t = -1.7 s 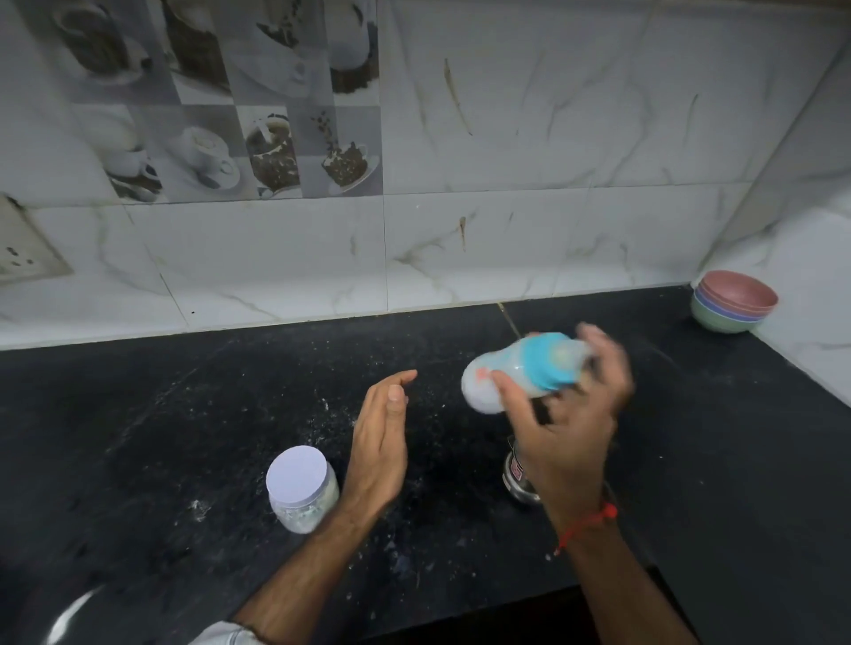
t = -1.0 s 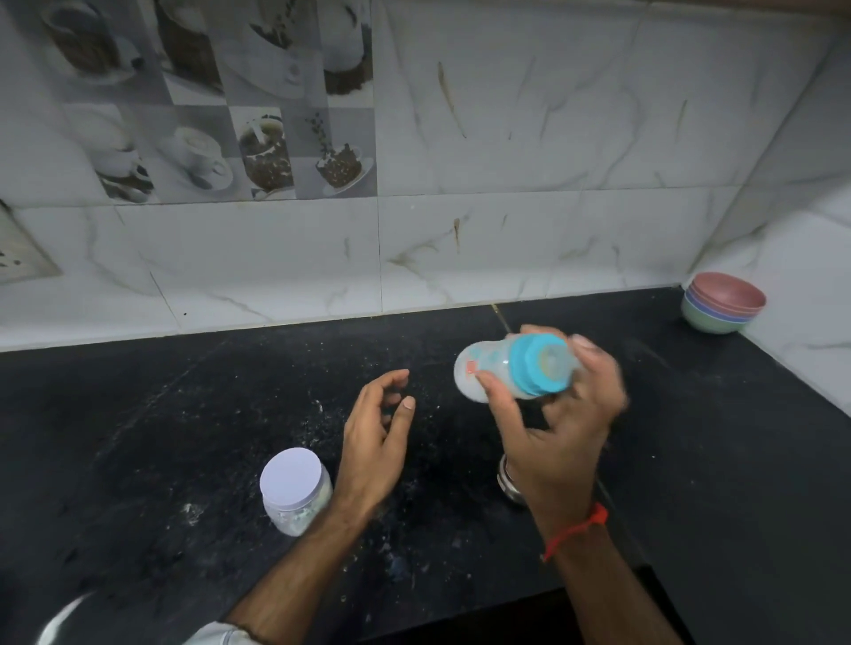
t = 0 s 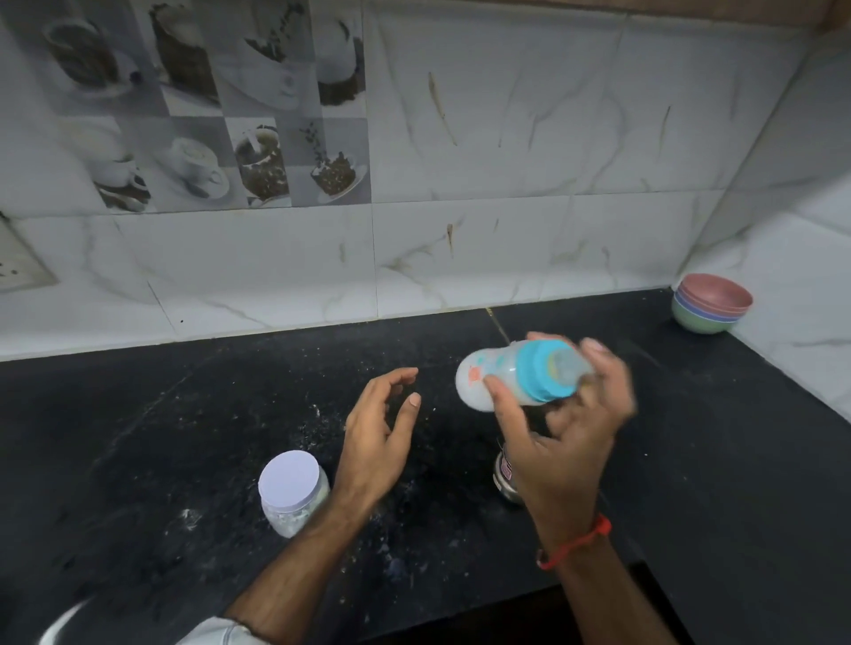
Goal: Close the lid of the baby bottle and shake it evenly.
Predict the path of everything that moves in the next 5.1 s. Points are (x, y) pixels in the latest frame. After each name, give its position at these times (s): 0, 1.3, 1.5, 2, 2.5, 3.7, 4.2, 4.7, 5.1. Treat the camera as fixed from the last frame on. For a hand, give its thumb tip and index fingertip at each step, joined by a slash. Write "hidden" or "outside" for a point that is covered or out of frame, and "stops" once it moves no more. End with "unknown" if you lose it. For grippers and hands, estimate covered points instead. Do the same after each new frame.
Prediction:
baby bottle with blue collar: (519, 374) (484, 408) (492, 393) (489, 387) (497, 378) (511, 362) (479, 395) (507, 348) (483, 394)
left hand: (414, 396)/(415, 370) (416, 400)/(416, 369) (415, 398)/(414, 366) (412, 392)/(415, 363) (407, 392)/(414, 362) (411, 388)/(419, 360) (412, 390)/(421, 361) (411, 391)/(420, 362) (425, 384)/(435, 367)
right hand: (483, 383)/(565, 334) (467, 403)/(520, 344) (475, 391)/(534, 334) (470, 390)/(533, 336) (475, 387)/(540, 331) (490, 372)/(564, 320) (453, 389)/(491, 332) (480, 363)/(552, 303) (484, 370)/(534, 326)

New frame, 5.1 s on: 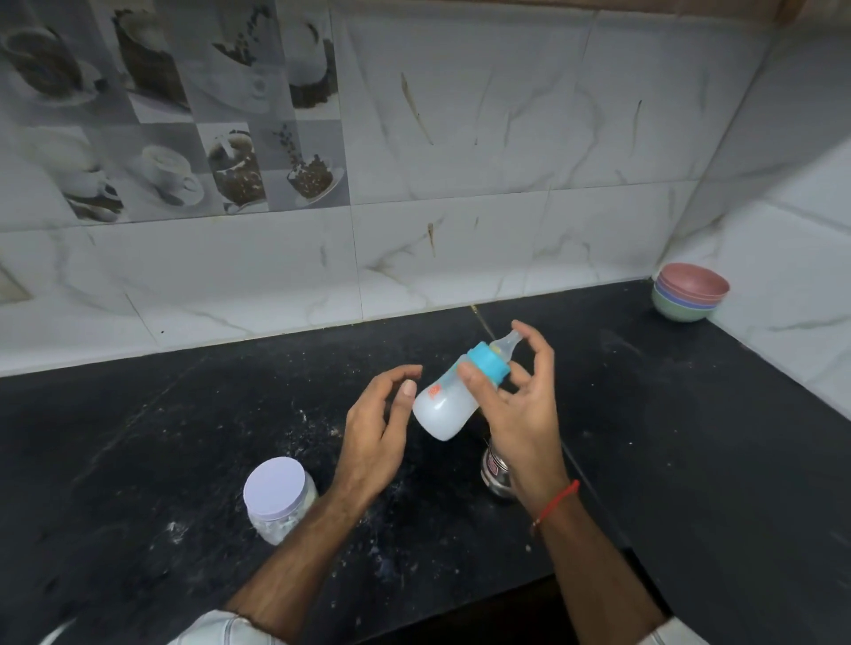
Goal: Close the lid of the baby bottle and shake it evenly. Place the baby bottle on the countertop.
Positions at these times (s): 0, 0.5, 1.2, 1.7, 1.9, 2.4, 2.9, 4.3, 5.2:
baby bottle with blue collar: (461, 391) (452, 382) (485, 346) (453, 393) (489, 355) (457, 380) (451, 395) (431, 422) (425, 423)
left hand: (405, 384)/(415, 367) (404, 366)/(454, 378) (365, 356)/(386, 347) (377, 364)/(396, 354) (376, 366)/(396, 356) (375, 371)/(393, 362) (370, 369)/(388, 362) (349, 397)/(357, 384) (300, 476)/(267, 439)
right hand: (461, 368)/(510, 322) (454, 379)/(498, 304) (463, 363)/(541, 297) (437, 397)/(469, 333) (458, 379)/(524, 318) (447, 391)/(502, 330) (467, 369)/(497, 335) (421, 431)/(429, 388) (447, 416)/(448, 389)

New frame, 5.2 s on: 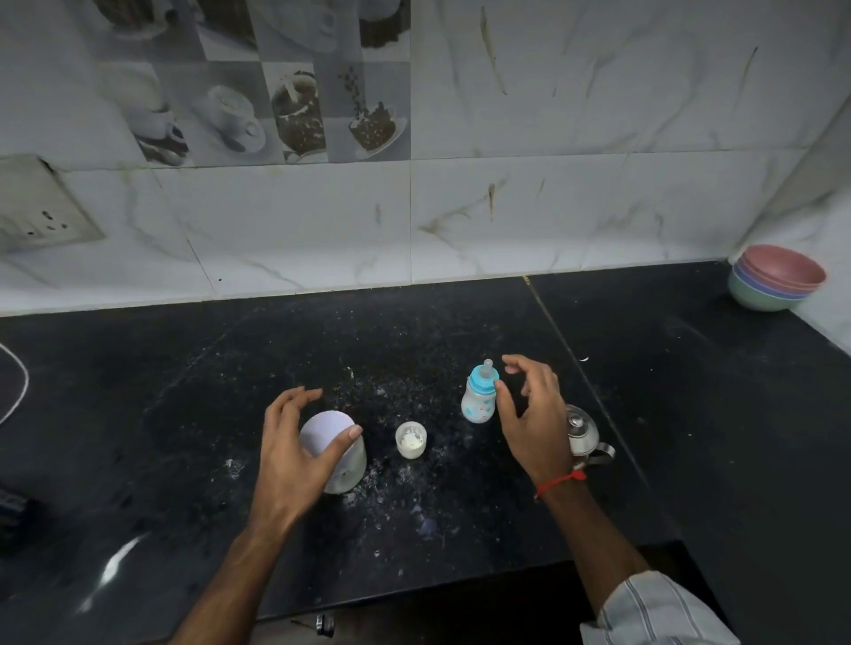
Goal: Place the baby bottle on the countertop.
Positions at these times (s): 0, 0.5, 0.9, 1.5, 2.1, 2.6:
glass jar with lavender lid: (334, 451) (337, 450) (369, 481) (362, 465) (364, 442) (346, 407)
left hand: (354, 432)/(322, 392) (369, 469)/(319, 421) (393, 520)/(369, 423) (396, 495)/(350, 382) (398, 482)/(367, 379) (383, 421)/(333, 377)
right hand: (502, 387)/(506, 361) (395, 449)/(405, 386) (360, 503)/(347, 452) (356, 466)/(341, 413) (354, 445)/(375, 393) (435, 399)/(451, 374)

